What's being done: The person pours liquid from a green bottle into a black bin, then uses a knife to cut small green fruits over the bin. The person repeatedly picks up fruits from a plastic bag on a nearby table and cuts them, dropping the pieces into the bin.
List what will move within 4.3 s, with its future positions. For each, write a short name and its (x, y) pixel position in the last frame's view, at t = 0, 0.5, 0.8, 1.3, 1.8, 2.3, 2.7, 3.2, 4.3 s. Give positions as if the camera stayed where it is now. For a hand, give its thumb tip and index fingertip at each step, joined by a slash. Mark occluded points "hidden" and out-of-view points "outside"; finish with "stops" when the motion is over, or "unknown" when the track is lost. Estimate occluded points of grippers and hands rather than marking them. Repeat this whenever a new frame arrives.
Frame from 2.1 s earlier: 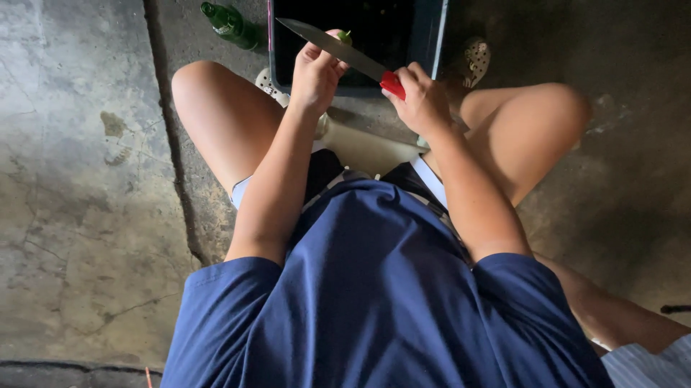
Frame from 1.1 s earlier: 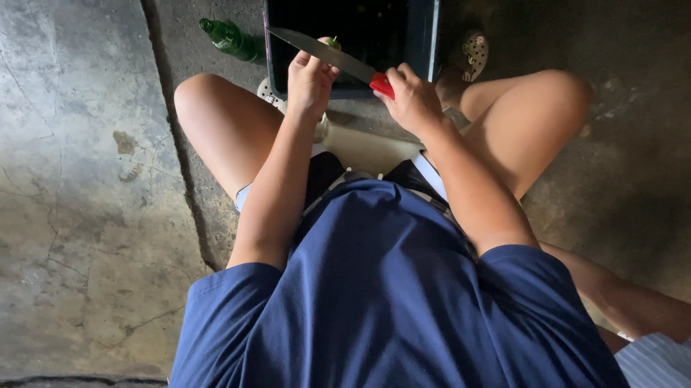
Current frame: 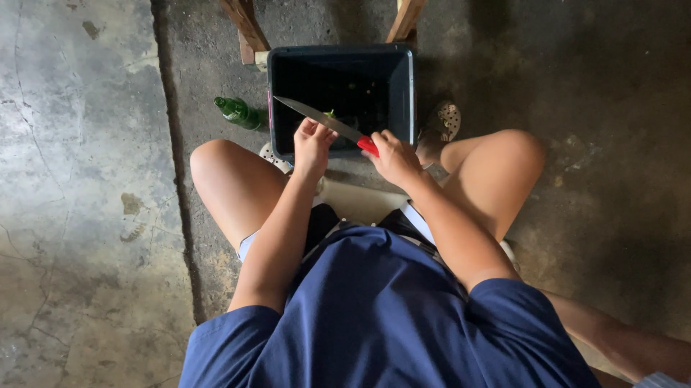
red-handled knife: (333, 124) (333, 125) (331, 125) (329, 122) (331, 122) (332, 121) (343, 105) (356, 98) (377, 76)
left hand: (328, 119)/(324, 122) (318, 111)/(314, 114) (325, 117)/(323, 121) (322, 117)/(318, 123) (319, 117)/(317, 117) (320, 118)/(318, 116) (326, 116)/(327, 114) (315, 112)/(316, 101) (325, 111)/(320, 111)
right hand: (366, 155)/(373, 144) (365, 156)/(372, 144) (367, 155)/(372, 144) (362, 150)/(372, 140) (366, 155)/(371, 144) (365, 154)/(371, 144) (369, 143)/(380, 134) (377, 136)/(390, 133) (397, 115)/(408, 108)

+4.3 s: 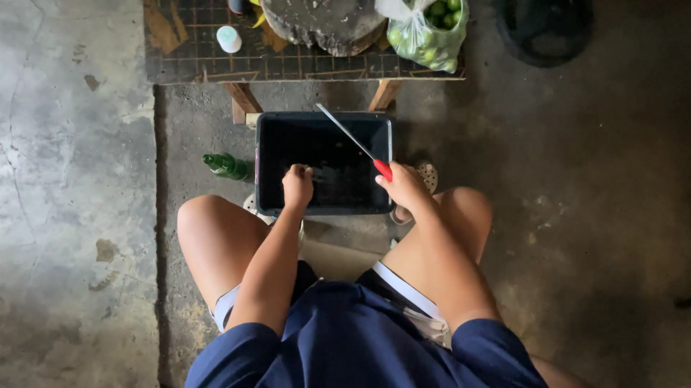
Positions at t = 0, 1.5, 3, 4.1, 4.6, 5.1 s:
red-handled knife: (357, 143) (336, 129) (340, 129) stops
left hand: (310, 167)/(305, 167) (302, 178)/(299, 182) (303, 174)/(305, 182) stops
right hand: (376, 178)/(386, 172) (355, 159)/(364, 153) (357, 159)/(367, 155) stops

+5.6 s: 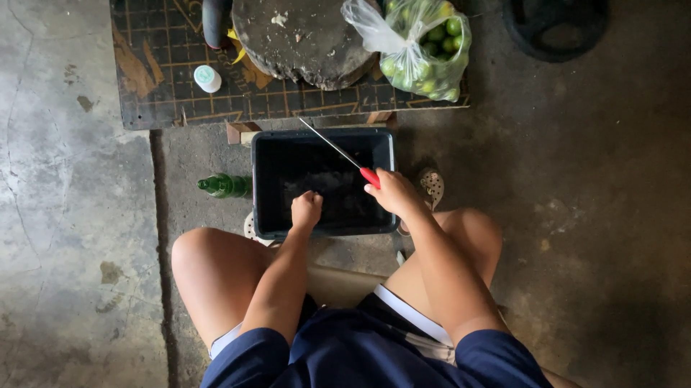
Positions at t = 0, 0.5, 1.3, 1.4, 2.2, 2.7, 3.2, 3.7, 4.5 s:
red-handled knife: (345, 156) (346, 158) (348, 158) (348, 158) (350, 158) (349, 159) (350, 161) (357, 157) (391, 159)
left hand: (318, 194)/(317, 202) (320, 196)/(319, 202) (316, 195)/(314, 197) (315, 198)/(314, 197) (315, 198)/(313, 207) (325, 201)/(323, 204) (319, 199)/(317, 204) (318, 199)/(316, 204) (433, 84)/(452, 62)
right hand: (367, 190)/(376, 183) (366, 189)/(375, 182) (369, 191)/(378, 183) (369, 191)/(377, 183) (371, 191)/(379, 186) (370, 192)/(379, 185) (371, 194)/(380, 187) (377, 189)/(385, 183) (404, 186)/(413, 181)

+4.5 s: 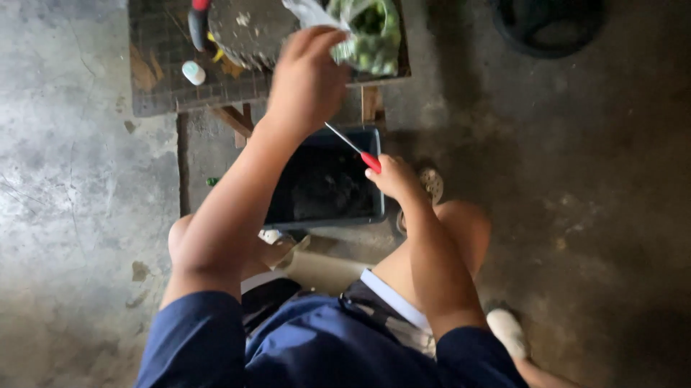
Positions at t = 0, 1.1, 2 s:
left hand: (341, 60)/(347, 37) (381, 29)/(388, 22) (276, 175)/(267, 161)

